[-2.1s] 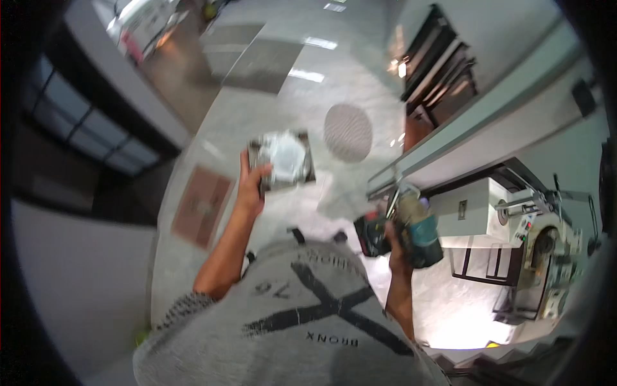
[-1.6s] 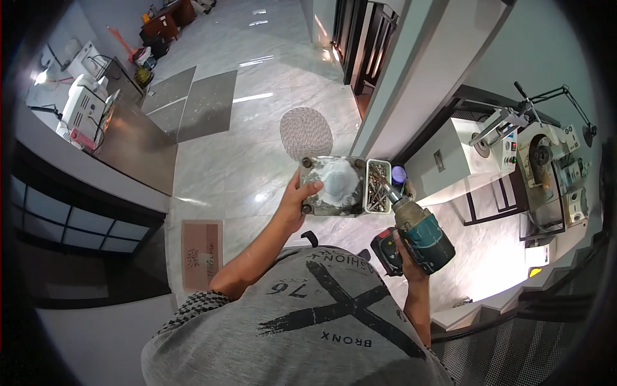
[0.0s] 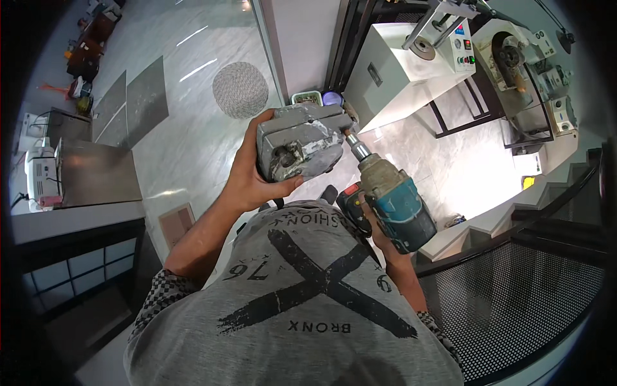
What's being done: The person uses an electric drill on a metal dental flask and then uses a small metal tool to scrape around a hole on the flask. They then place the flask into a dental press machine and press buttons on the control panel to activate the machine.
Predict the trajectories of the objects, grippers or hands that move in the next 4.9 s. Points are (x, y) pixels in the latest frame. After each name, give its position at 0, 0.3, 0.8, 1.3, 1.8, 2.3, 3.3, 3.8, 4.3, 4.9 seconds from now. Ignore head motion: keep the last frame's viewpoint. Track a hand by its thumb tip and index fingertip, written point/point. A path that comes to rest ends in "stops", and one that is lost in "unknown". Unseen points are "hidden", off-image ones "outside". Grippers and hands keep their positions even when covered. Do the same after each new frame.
metal dental flask: (302, 142) (296, 143) (311, 155) (328, 146) (323, 138) (313, 145) (315, 157) (314, 161) (312, 165) (316, 171)
teal cordless drill: (390, 201) (386, 196) (403, 221) (389, 205) (389, 194) (380, 184) (362, 201) (347, 205) (339, 204) (335, 204)
left hand: (300, 181)/(273, 112) (295, 181)/(268, 113) (308, 175)/(291, 128) (325, 166)/(306, 119) (325, 166)/(303, 115) (315, 170)/(292, 122) (321, 160)/(314, 150) (319, 163)/(300, 153) (316, 171)/(290, 161) (322, 181)/(299, 164)
right hand: (360, 202)/(365, 187) (355, 202)/(352, 181) (382, 228)/(393, 202) (363, 210)/(358, 187) (357, 203)/(359, 186) (356, 200)/(353, 181) (358, 229)/(353, 211) (347, 228)/(342, 205) (345, 221)/(342, 205) (345, 220)/(344, 202)

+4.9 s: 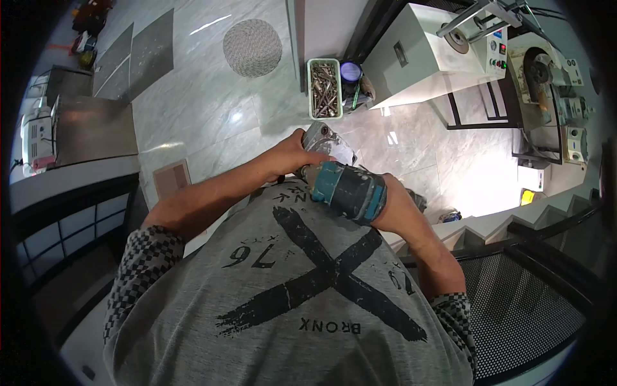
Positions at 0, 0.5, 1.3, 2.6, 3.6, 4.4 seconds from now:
metal dental flask: (327, 148) (295, 101) (258, 59) (285, 67) (243, 163) (248, 147)
teal cordless drill: (345, 189) (412, 191) (394, 199) (409, 140) (283, 99) (286, 113)
left hand: (334, 161)/(308, 136) (287, 104)/(277, 82) (259, 130)/(210, 63) (294, 96)/(237, 42) (237, 163)/(231, 167) (242, 148)/(235, 149)
right hand: (353, 208)/(355, 188) (386, 204)/(387, 191) (354, 196)/(359, 170) (369, 162)/(372, 142) (290, 106)/(290, 103) (281, 136)/(304, 125)

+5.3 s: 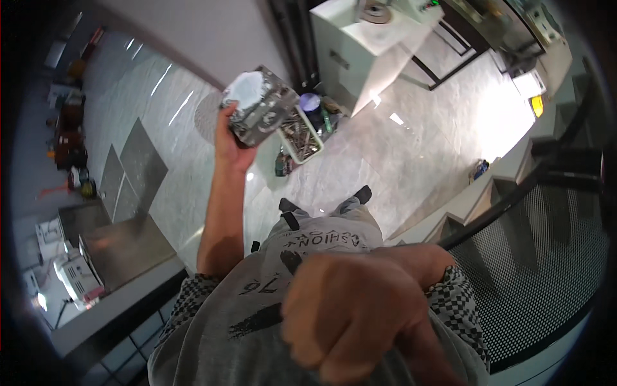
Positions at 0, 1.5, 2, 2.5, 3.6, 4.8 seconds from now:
metal dental flask: (258, 105) (378, 37) (375, 38) (372, 31) stops
left hand: (231, 104)/(251, 93) (351, 35)/(363, 43) (348, 40)/(375, 53) (350, 99)/(362, 109) (390, 271)/(398, 268) (352, 264)/(354, 262)
right hand: (439, 377)/(352, 350) (399, 47)/(369, 22) (394, 42)/(364, 23) (390, 40)/(363, 19) (319, 140)/(327, 139) (315, 130)/(318, 133)

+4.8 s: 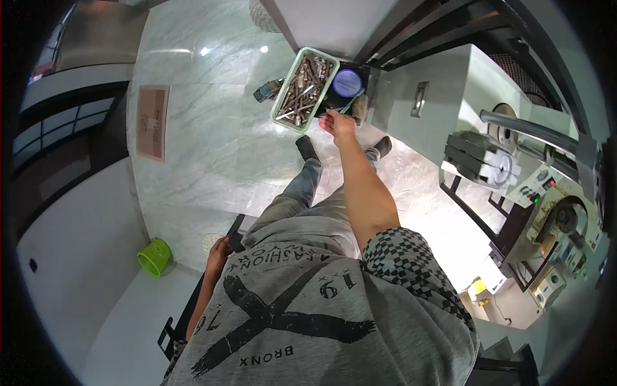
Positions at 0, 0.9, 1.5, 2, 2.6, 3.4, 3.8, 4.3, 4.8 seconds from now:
metal dental flask: (482, 161) (482, 161) (446, 179) (416, 203) (409, 196) (415, 195) (420, 193) (427, 193) (431, 196)
small metal scraping tool: (324, 115) (488, 224) (511, 188) (447, 187) (443, 183) (447, 182) (450, 180) (455, 185) (459, 182)
left hand: (226, 238)/(230, 235) (445, 190)/(469, 113) (431, 205)/(430, 143) (410, 236)/(395, 173) (403, 230)/(382, 173) (412, 228)/(387, 168) (418, 218)/(398, 171) (422, 220)/(405, 167) (427, 220)/(410, 170)
right hand: (329, 109)/(328, 114) (479, 237)/(480, 224) (515, 203)/(516, 185) (472, 185)/(457, 181) (466, 187)/(454, 177) (468, 190)/(459, 183) (470, 191)/(461, 180) (476, 196)/(468, 187) (475, 197)/(468, 185)

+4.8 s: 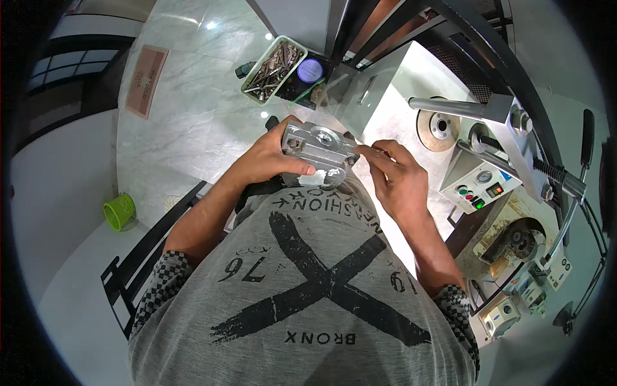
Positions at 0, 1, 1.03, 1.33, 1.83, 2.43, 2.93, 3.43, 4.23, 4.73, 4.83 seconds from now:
small metal scraping tool: (353, 146) (353, 148) (353, 148) (351, 150) (347, 151) (341, 156) (336, 148) (332, 147) (331, 144) (342, 141) (343, 142)
right hand: (373, 165)/(362, 149) (375, 168)/(363, 151) (375, 169)/(364, 152) (373, 173)/(363, 154) (369, 177)/(358, 154) (365, 180)/(351, 160) (363, 171)/(345, 149) (360, 172)/(342, 148) (362, 165)/(342, 144) (373, 160)/(352, 141) (374, 164)/(353, 144)

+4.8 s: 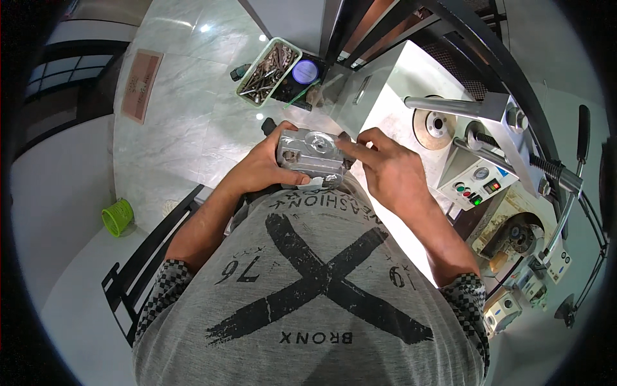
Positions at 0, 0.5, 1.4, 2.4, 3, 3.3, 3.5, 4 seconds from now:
small metal scraping tool: (336, 143) (338, 147) (327, 147) (322, 155) stops
left hand: (307, 183)/(301, 134) (307, 179)/(299, 134) (306, 179)/(299, 134) (297, 192)/(305, 137) (299, 188)/(305, 137) (299, 187)/(308, 139) (302, 187)/(307, 137) (302, 183)/(305, 136)
right hand: (367, 163)/(346, 144) (350, 162)/(333, 141) (349, 162)/(334, 143) (352, 167)/(325, 153) (349, 167)/(322, 155) (349, 162)/(324, 149) (346, 164)/(327, 151) (341, 168)/(328, 152)

